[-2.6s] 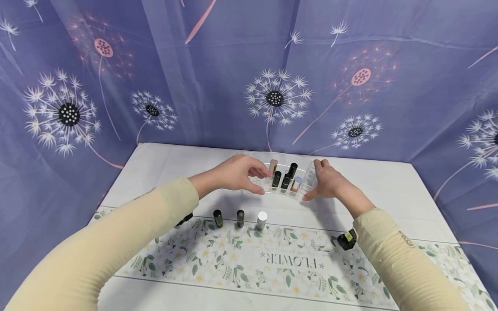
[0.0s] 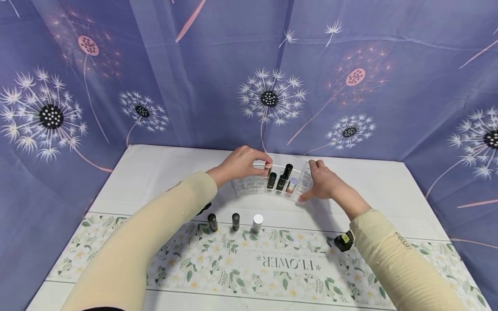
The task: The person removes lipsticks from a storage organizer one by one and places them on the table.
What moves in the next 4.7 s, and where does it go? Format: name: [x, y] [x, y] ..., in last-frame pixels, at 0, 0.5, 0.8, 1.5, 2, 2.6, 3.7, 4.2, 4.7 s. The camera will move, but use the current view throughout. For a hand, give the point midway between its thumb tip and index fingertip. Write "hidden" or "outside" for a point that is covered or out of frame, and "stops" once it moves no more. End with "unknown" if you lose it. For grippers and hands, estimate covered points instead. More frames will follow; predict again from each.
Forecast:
rose gold lipstick: [268, 169] [267, 169] [267, 170] [265, 169] [266, 174] [271, 186] [280, 215] [281, 220] [281, 224]
left hand: [271, 171] [273, 169] [273, 169] [272, 167] [273, 172] [278, 186] [286, 215] [287, 221] [288, 225]

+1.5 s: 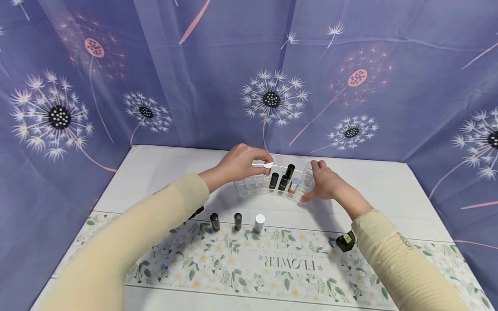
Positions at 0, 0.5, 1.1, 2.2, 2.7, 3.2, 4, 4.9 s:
rose gold lipstick: [267, 169] [268, 173] [273, 186] [282, 214] [282, 219] [282, 223] stops
left hand: [274, 167] [275, 172] [280, 186] [288, 215] [289, 220] [289, 225] [287, 226] [284, 218]

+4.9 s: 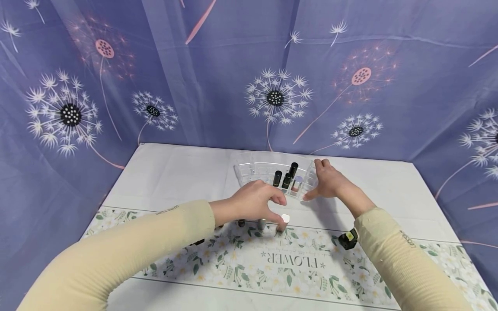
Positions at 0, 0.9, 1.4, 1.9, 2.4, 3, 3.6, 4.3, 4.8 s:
left hand: [287, 215] [272, 187] [260, 170] [250, 162] [246, 165] [245, 167] stops

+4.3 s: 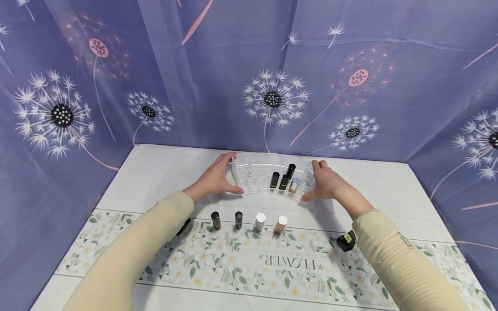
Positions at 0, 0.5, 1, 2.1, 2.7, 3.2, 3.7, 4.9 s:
right hand: [309, 180] [309, 180] [310, 180] [305, 161] [283, 160] [276, 168] stops

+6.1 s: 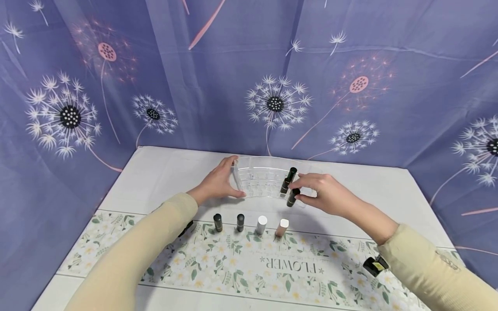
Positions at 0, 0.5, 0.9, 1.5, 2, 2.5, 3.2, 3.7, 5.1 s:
black lipstick: [293, 198] [297, 211] [298, 221] [301, 228] stops
right hand: [296, 193] [301, 207] [302, 217] [304, 223] [304, 224] [304, 225] [305, 211] [303, 190] [295, 168]

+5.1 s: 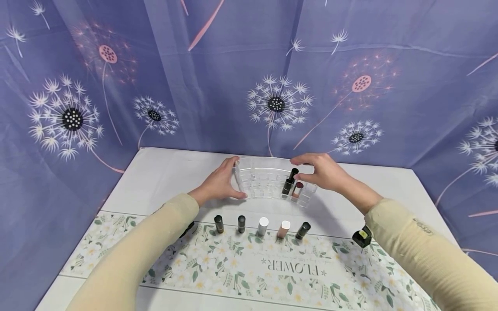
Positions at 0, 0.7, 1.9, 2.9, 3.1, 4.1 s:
black lipstick: [293, 175] [293, 175] [295, 174] [302, 180] [304, 182] [315, 193]
right hand: [296, 169] [295, 171] [298, 171] [306, 177] [308, 179] [320, 190]

